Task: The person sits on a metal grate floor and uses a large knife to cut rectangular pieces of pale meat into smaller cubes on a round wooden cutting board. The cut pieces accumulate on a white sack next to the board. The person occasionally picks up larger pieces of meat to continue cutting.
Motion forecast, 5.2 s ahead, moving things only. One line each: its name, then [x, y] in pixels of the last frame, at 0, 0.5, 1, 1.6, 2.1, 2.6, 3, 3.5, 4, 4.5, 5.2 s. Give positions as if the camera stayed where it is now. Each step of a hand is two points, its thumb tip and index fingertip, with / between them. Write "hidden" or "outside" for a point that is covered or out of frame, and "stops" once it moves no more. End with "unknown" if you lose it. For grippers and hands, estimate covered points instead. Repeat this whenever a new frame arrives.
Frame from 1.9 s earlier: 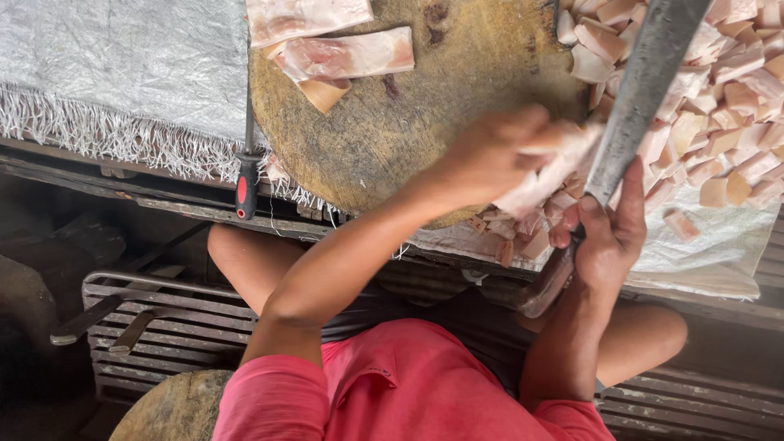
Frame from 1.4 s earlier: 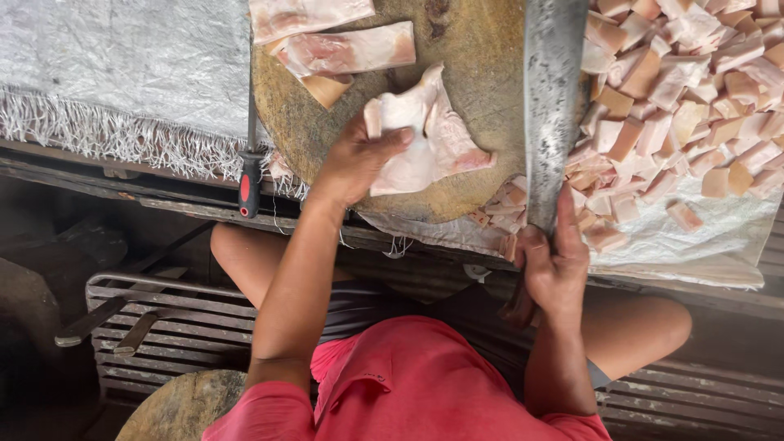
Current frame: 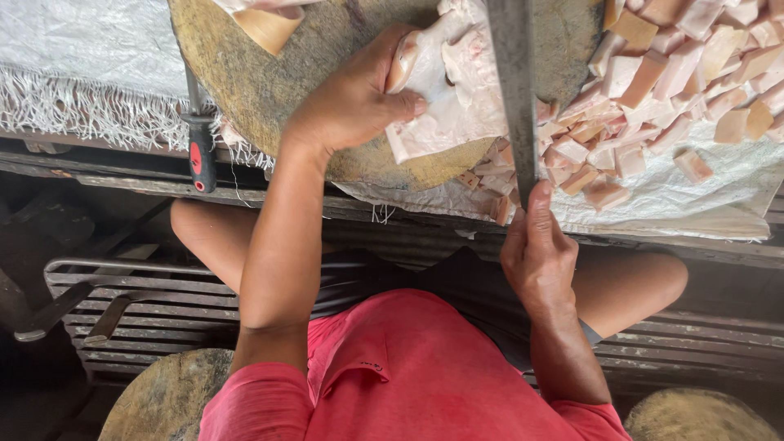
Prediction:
large knife: [517, 98] [588, 97] [538, 82] [534, 74] [534, 80] [522, 64] [634, 116] [490, 65] [565, 84] [665, 156] [449, 1]
pale meat slab: [451, 92] [461, 92] [451, 94] [482, 109] [467, 124] [475, 146] [477, 145] [422, 135] [442, 164] [440, 184] [438, 285]
left hand: [431, 101]/[431, 37] [400, 80]/[392, 75] [425, 66]/[419, 66] [431, 59]/[427, 50] [426, 59]/[417, 51] [426, 58]/[424, 57] [421, 72]/[423, 66] [382, 66]/[387, 63] [413, 89]/[408, 81] [419, 92]/[403, 93] [425, 129]/[422, 111]
right hand: [524, 214]/[548, 178] [554, 227]/[588, 184] [536, 204]/[564, 162] [535, 222]/[553, 174] [556, 216]/[580, 166] [537, 220]/[555, 173] [595, 257]/[657, 233] [519, 212]/[534, 167] [535, 250]/[583, 212] [577, 304]/[645, 292] [483, 169]/[505, 114]

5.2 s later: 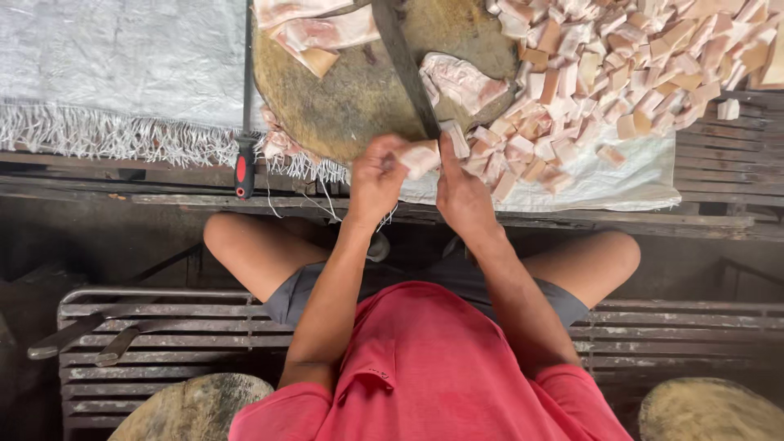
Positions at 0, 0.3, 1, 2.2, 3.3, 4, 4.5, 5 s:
large knife: [408, 74] [412, 101] [539, 118] [398, 144] [503, 105] [527, 120] [527, 136] [514, 112]
pale meat slab: [418, 157] [382, 119] [364, 113] stops
tapered meat piece with tan skin: [466, 82] [466, 82] [480, 92] [282, 83] [410, 109] [351, 53] [393, 54] [393, 54]
small pale meat chunk: [454, 137] [454, 137] [454, 137] [454, 137] [454, 137] [454, 137] [491, 105] [455, 114]
small tan meat scrap: hidden hidden hidden hidden [465, 88] [465, 88] [449, 121] [434, 150]
left hand: [402, 146]/[399, 135] [376, 105]/[383, 104] [439, 93]/[444, 77] [288, 74]/[272, 64] [408, 103]/[391, 71] [393, 70]/[357, 66] [470, 112]/[494, 81] [448, 135]/[435, 116]
right hand: [446, 181]/[453, 136] [466, 194]/[460, 158] [524, 200]/[550, 165] [453, 235]/[450, 200] [512, 208]/[531, 172] [525, 216]/[546, 177] [521, 211]/[542, 177] [517, 216]/[538, 178]

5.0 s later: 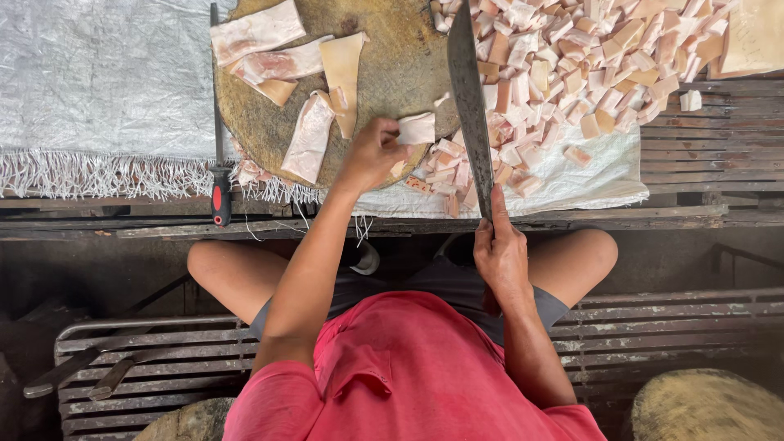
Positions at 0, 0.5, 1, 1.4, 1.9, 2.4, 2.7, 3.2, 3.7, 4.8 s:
large knife: [473, 123] [421, 128] [484, 113] [445, 126] [472, 108] [452, 121] [419, 126] [399, 163] [485, 119] [464, 105]
pale meat slab: [309, 137] [309, 137] [309, 137] [309, 137] [309, 137] [309, 137] [309, 137] [300, 136] [365, 167] [391, 160]
small pale meat chunk: [416, 129] [408, 145] [408, 137] hidden hidden hidden hidden hidden hidden hidden
small tan meat scrap: [399, 165] [401, 182] [400, 163] [409, 144] [413, 133] [405, 137] [405, 139] [399, 140] hidden hidden
left hand: [412, 149]/[399, 131] [404, 153]/[394, 143] [401, 161]/[384, 139] [396, 145]/[383, 115] [393, 162]/[390, 146] [383, 149]/[388, 139] [383, 149]/[386, 143] [324, 159]/[281, 132] [371, 167]/[366, 154] [374, 155]/[372, 145]
right hand: [487, 223]/[502, 185] [458, 232]/[463, 190] [480, 241]/[502, 205] [473, 225]/[481, 184] [493, 231]/[511, 197] [488, 233]/[494, 197] [465, 235]/[470, 198] [461, 256]/[460, 218] [502, 217]/[515, 180] [495, 235]/[508, 196]

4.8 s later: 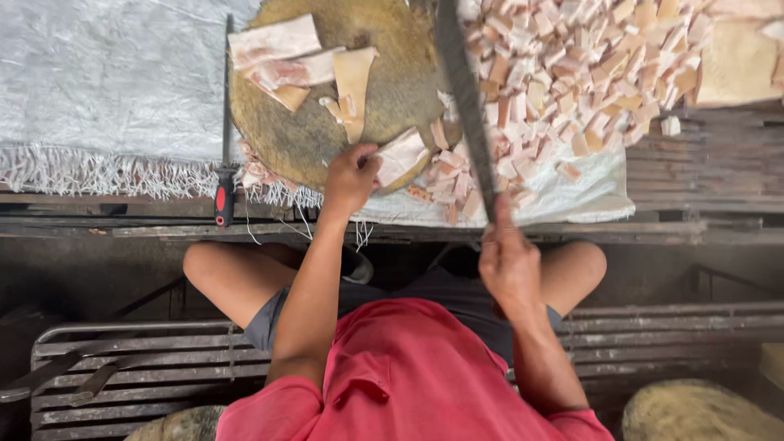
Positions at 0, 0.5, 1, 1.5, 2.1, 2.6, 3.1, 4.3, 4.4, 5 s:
large knife: [467, 110] [462, 100] [454, 104] [436, 118] [444, 123] [461, 129] [466, 125] [512, 99] [576, 109] [523, 104]
tapered meat piece with tan skin: [352, 88] [352, 88] [352, 88] [352, 88] [352, 88] [352, 66] [361, 58] [412, 139] [410, 141] [403, 149]
left hand: [378, 157]/[375, 148] [387, 149]/[384, 139] [395, 156]/[387, 146] [396, 153]/[387, 151] [361, 138]/[351, 128] [360, 100]/[337, 88] [373, 75]/[340, 47] [361, 167]/[375, 148] [358, 173]/[372, 155] [362, 176]/[374, 160]
right hand: [493, 235]/[507, 197] [493, 228]/[504, 190] [486, 234]/[493, 197] [476, 241]/[480, 202] [476, 238]/[487, 200] [486, 225]/[500, 190] [485, 214]/[500, 180] [517, 221]/[537, 184] [527, 227]/[567, 199] [494, 230]/[510, 197]

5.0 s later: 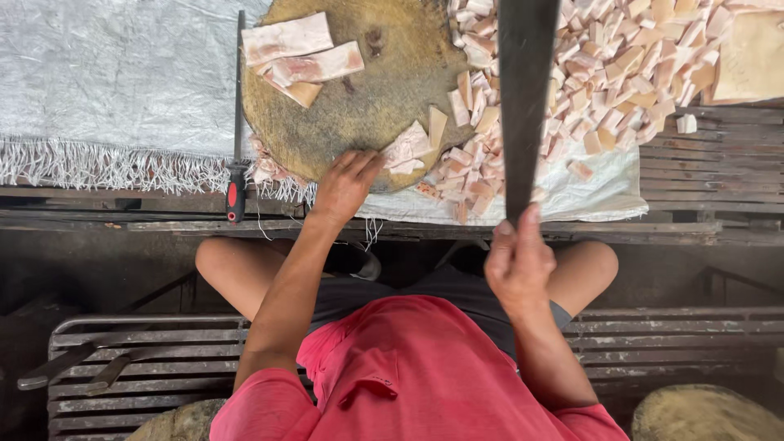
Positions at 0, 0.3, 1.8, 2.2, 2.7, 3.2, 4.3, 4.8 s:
large knife: [524, 104] [455, 100] [414, 130] [388, 154] [413, 127] [490, 89] [381, 143] [360, 158]
red-streaked meat strip: [315, 66] [315, 66] [315, 66] [315, 66] [315, 66] [350, 68] [418, 38] [418, 38]
tapered meat piece with tan skin: [407, 148] [402, 152] [384, 158] [372, 165] hidden hidden hidden hidden
pointed meat piece with tan skin: [303, 93] [303, 93] [303, 93] [303, 93] [303, 93] [338, 105] [326, 175] [320, 193]
left hand: [367, 175]/[378, 159] [369, 169]/[378, 157] [363, 177]/[371, 165] [366, 177]/[367, 170] [328, 119]/[280, 85] [371, 115]/[383, 72] [321, 160]/[305, 143] [318, 171]/[303, 158]
right hand: [496, 229]/[511, 196] [489, 228]/[498, 188] [463, 240]/[464, 204] [451, 243]/[446, 205] [469, 214]/[464, 182] [506, 198]/[516, 163] [440, 229]/[437, 196] [432, 242]/[423, 205]

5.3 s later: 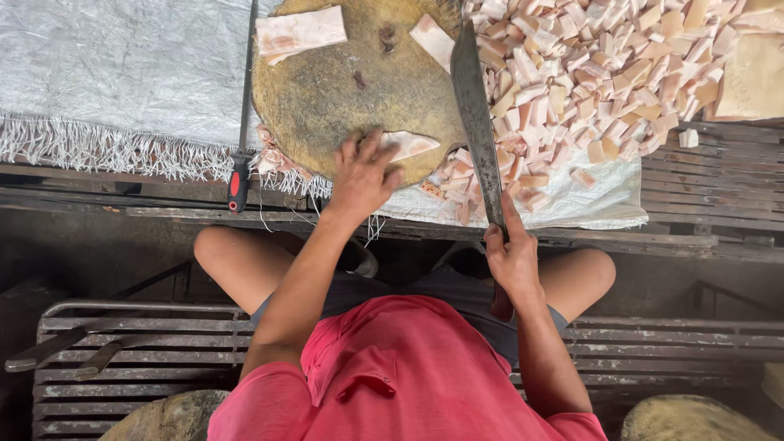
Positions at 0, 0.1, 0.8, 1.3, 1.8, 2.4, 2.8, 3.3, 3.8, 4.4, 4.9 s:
large knife: [478, 135] [488, 118] [501, 111] [467, 110] [442, 130] [397, 144] [401, 157] [510, 157] [508, 121] [508, 115] [486, 108]
red-streaked meat strip: [434, 42] [434, 42] [434, 42] [434, 42] [434, 42] [434, 42] [434, 42] [477, 60] [442, 147] [427, 163] [419, 161]
pointed meat piece with tan skin: [408, 146] [407, 148] [403, 154] [403, 151] [397, 155] [389, 157] hidden hidden hidden hidden hidden
left hand: [401, 172]/[394, 149] [390, 172]/[386, 149] [362, 182]/[376, 162] [365, 181]/[380, 161] [375, 181]/[386, 161] [381, 184]/[383, 168] [317, 84]/[320, 64] [440, 86]/[451, 37] [397, 174]/[399, 144] [384, 196]/[384, 176] [377, 186]/[389, 173]
right hand: [497, 227]/[509, 191] [502, 229]/[518, 193] [489, 239]/[506, 205] [473, 232]/[486, 203] [461, 239]/[475, 210] [444, 242]/[442, 207] [457, 260]/[459, 224] [520, 248]/[535, 216] [513, 242]/[532, 207] [513, 242]/[533, 205] [499, 237]/[518, 202]

